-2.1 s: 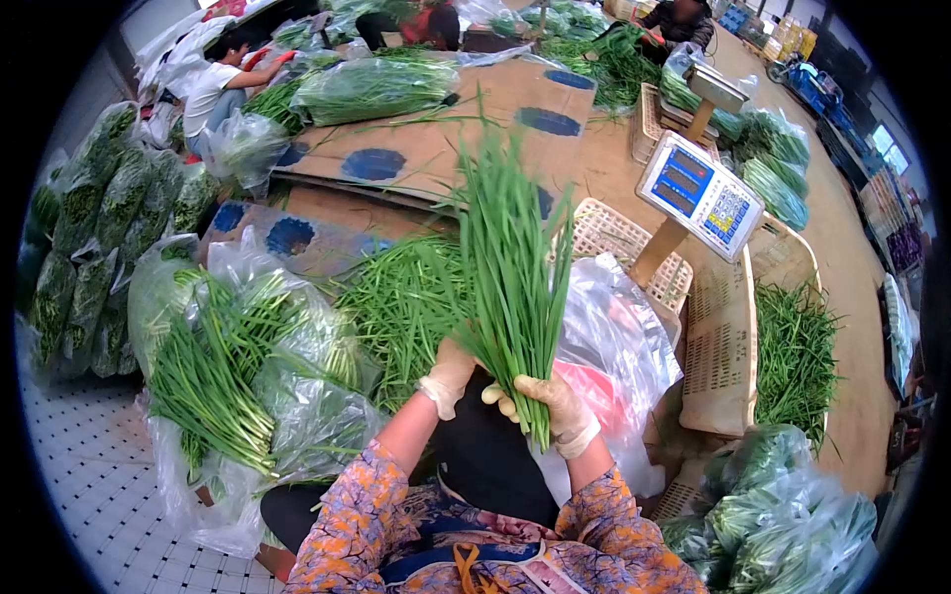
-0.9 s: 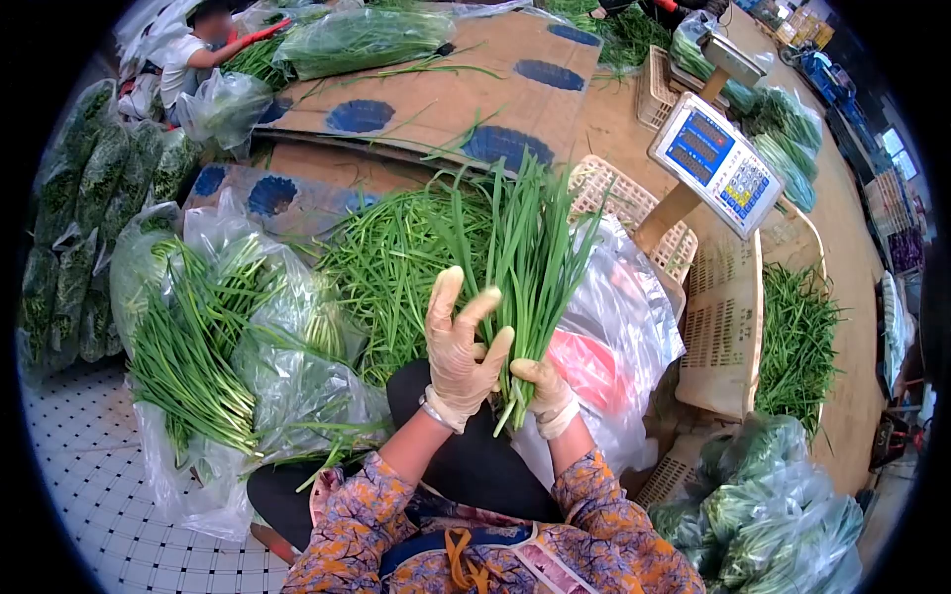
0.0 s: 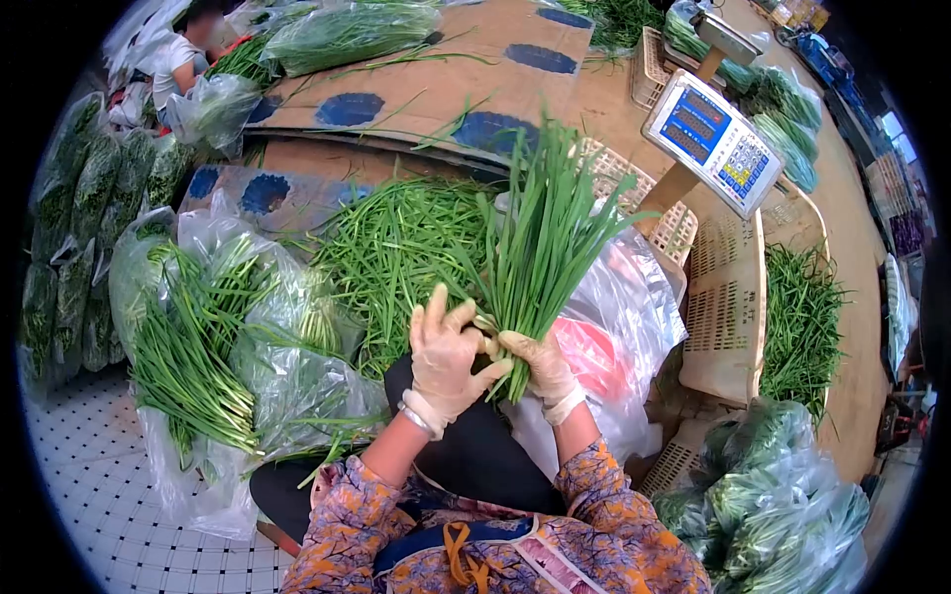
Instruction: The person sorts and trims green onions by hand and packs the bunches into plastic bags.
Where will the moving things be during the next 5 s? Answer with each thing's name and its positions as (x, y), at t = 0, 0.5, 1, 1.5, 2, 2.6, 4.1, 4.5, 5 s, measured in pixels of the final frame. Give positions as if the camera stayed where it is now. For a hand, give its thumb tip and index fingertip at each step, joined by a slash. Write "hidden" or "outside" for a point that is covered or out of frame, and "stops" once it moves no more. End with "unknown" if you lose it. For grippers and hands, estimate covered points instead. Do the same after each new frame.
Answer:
bunch of green onions: (541, 252) (584, 226) (462, 220) (469, 261) (586, 301) (523, 416) stops
bunch of green onions: hidden hidden hidden hidden hidden hidden (177, 364) (178, 354) (76, 351)
clear plastic bag with red label: (617, 324) (617, 324) (617, 324) (622, 262) (582, 300) (491, 372) stops
left hand: (508, 360)/(482, 351) (334, 299)/(362, 295) (481, 206)/(501, 200) (523, 234)/(521, 227) (538, 245)/(527, 234) (286, 406)/(271, 388) (242, 415)/(230, 401) (227, 410)/(210, 395) (227, 407)/(220, 396)
right hand: (506, 333)/(501, 315) (550, 333)/(539, 306) (555, 330)/(563, 280) (577, 339)/(578, 300) (634, 344)/(636, 325) (493, 372)/(492, 339) (221, 390)/(227, 359) (223, 363)/(222, 350) (99, 354)/(96, 332)

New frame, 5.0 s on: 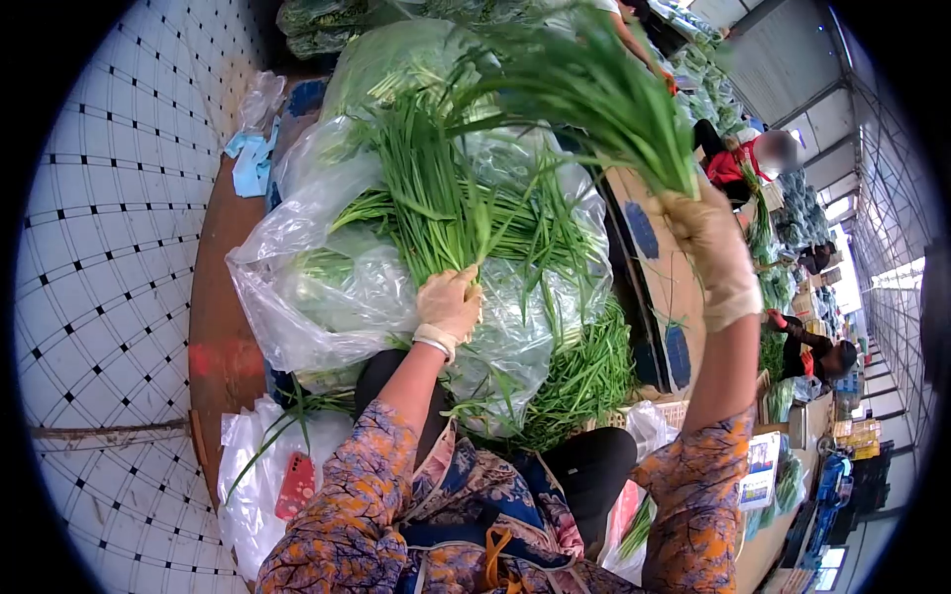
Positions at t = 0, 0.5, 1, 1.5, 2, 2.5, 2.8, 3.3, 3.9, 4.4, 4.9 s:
bunch of green onions: (602, 97) (459, 263) (471, 307) (470, 311) (478, 320) stops
left hand: (478, 290)/(473, 272) (510, 373)/(529, 363) (501, 412)/(514, 405) (496, 414)/(506, 409) (498, 411)/(517, 405) (487, 405)/(510, 400) (483, 402)/(510, 401) (476, 395)/(509, 399) (492, 409)/(509, 410) (471, 398)/(508, 401) (469, 402)/(497, 396)
right hand: (663, 199)/(657, 174) (521, 400)/(525, 363) (521, 409)/(519, 405) (579, 398)/(575, 396) (558, 402)/(572, 393) (521, 397)/(529, 391) (542, 383)/(543, 391) (486, 413)/(494, 412) (581, 414)/(578, 416) (502, 385)/(498, 372) (478, 390)/(474, 387)

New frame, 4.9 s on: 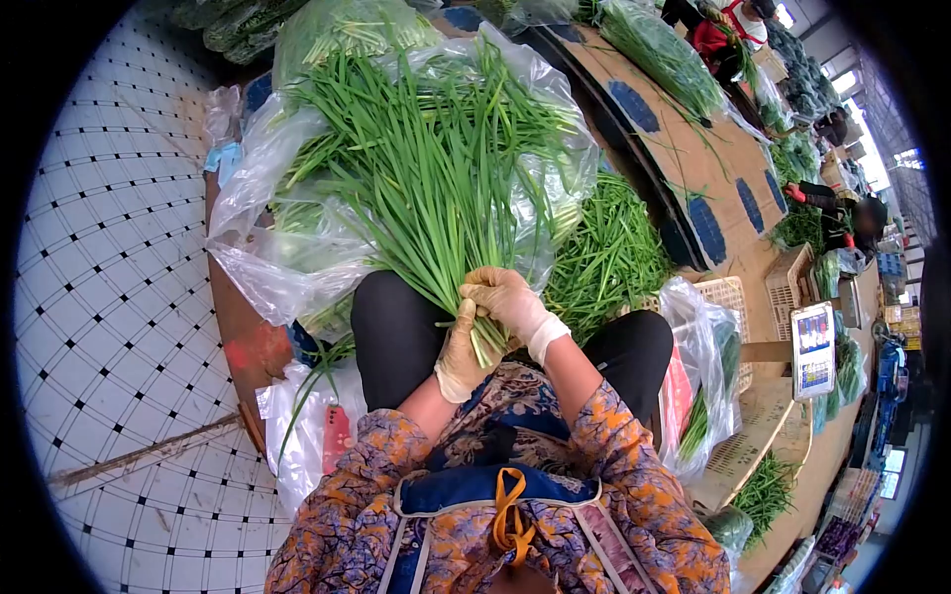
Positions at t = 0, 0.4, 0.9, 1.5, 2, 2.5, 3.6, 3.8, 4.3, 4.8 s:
bunch of green onions: (443, 220) (446, 221) (444, 223) (472, 199) (482, 220) (486, 233) (485, 236) (484, 234) (498, 232) (498, 231)
left hand: (460, 303)/(494, 293) (453, 302)/(498, 290) (482, 311)/(503, 307) (511, 323)/(499, 297) (511, 320)/(520, 312) (492, 315)/(521, 317) (508, 318)/(515, 313) (512, 317)/(510, 313) (497, 318)/(517, 303) (498, 313)/(518, 315)
right hand: (464, 288)/(464, 288) (467, 293)/(463, 285) (522, 322)/(520, 311) (467, 307)/(491, 253) (505, 298)/(510, 272) (549, 278)/(548, 278) (508, 333)/(517, 339) (561, 305)/(562, 290) (504, 314)/(512, 308) (576, 272)/(567, 276)

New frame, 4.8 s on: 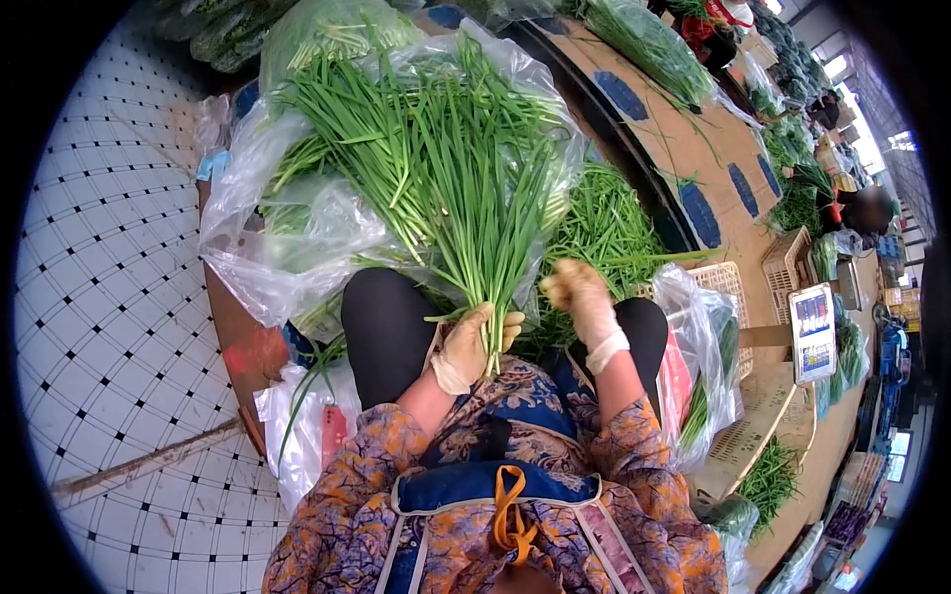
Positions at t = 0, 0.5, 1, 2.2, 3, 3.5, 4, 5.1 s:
bunch of green onions: (483, 223) (481, 224) (481, 226) (483, 228) (510, 211) (498, 234) (502, 245) (518, 244)
left hand: (487, 305)/(507, 306) (491, 311)/(508, 305) (493, 311)/(507, 308) (469, 295)/(510, 299) (521, 333)/(503, 303) (522, 343)/(526, 334) (506, 328)/(519, 326) (531, 342)/(529, 326)
right hand: (562, 260)/(555, 265) (497, 336)/(499, 326) (493, 342)/(490, 322) (514, 277)/(520, 273) (495, 295)/(511, 268) (516, 299)/(512, 289) (535, 355)/(528, 345) (566, 314)/(566, 297)

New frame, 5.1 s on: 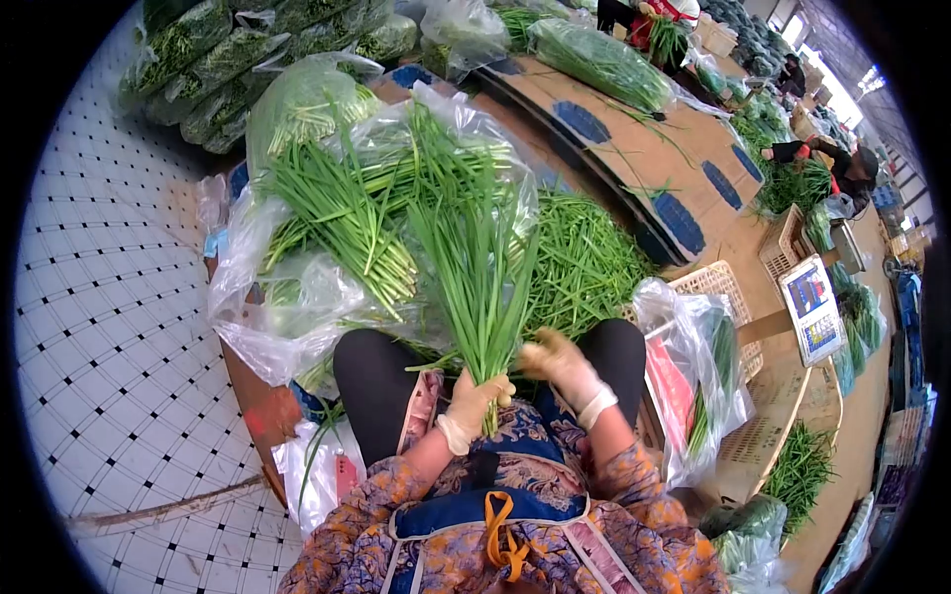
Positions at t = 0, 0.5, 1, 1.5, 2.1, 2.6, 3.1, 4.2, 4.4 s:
bunch of green onions: (478, 290) (595, 255) (675, 240) (664, 271) (705, 366) hidden hidden hidden hidden
bunch of green onions: (339, 220) (339, 220) (339, 220) (339, 220) (339, 220) (339, 220) (347, 214) (391, 257) (395, 258)
clear plastic bag with red label: (692, 374) (692, 374) (692, 374) (716, 352) (708, 347) (661, 366) stops
left hand: (503, 378)/(501, 364) (572, 425)/(575, 408) (639, 307)/(643, 273) (672, 276)/(673, 281) (680, 287)/(676, 257) (365, 291)/(350, 277) (399, 292)/(397, 278) (453, 327)/(476, 322) (454, 332)/(480, 328)
right hand: (525, 346)/(532, 331) (578, 307)/(572, 290) (676, 358)/(693, 318) (678, 380)/(700, 347) (696, 411)/(719, 395) (475, 282)/(475, 268) (390, 262)/(403, 257) (468, 358)/(476, 344) (474, 338)/(476, 338)

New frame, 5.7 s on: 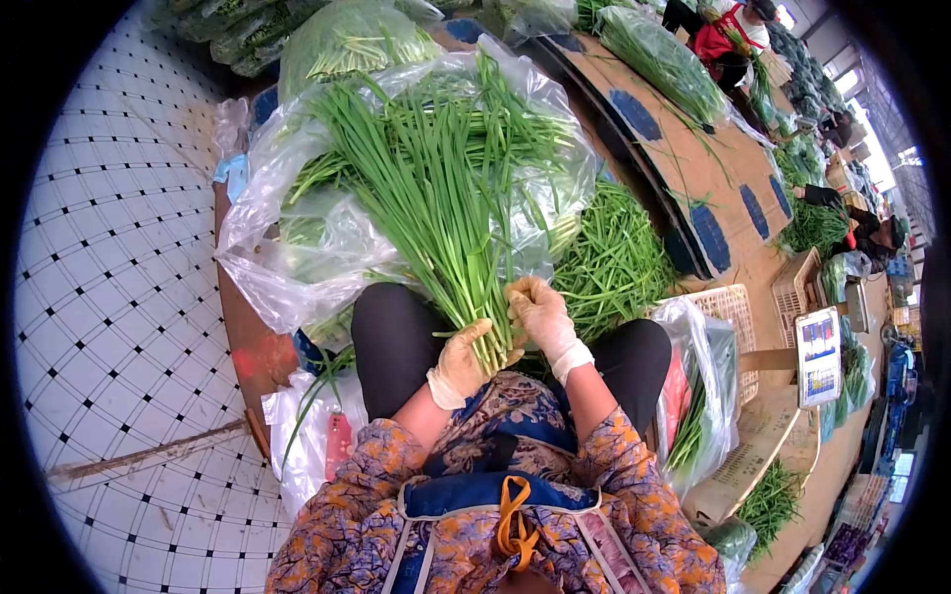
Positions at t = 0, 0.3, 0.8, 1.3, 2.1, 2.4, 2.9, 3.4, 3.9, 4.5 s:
bunch of green onions: (438, 223) (436, 226) (440, 224) (441, 220) (446, 224) (449, 222) (458, 230) stops
left hand: (483, 321)/(507, 316) (474, 320)/(502, 310) (471, 314)/(498, 309) (492, 312)/(502, 310) (487, 312)/(502, 303) (499, 315)/(509, 311) (496, 329)/(499, 315) (509, 339)/(508, 324) (484, 323)/(510, 315) (494, 317)/(515, 310)
right hand: (507, 297)/(507, 299) (485, 316)/(497, 312) (486, 303)/(489, 307) (500, 336)/(499, 335) (496, 291)/(500, 291) (590, 262)/(585, 254) (503, 295)/(496, 282) (496, 312)/(500, 295) (521, 289)/(507, 290) (516, 342)/(520, 335)

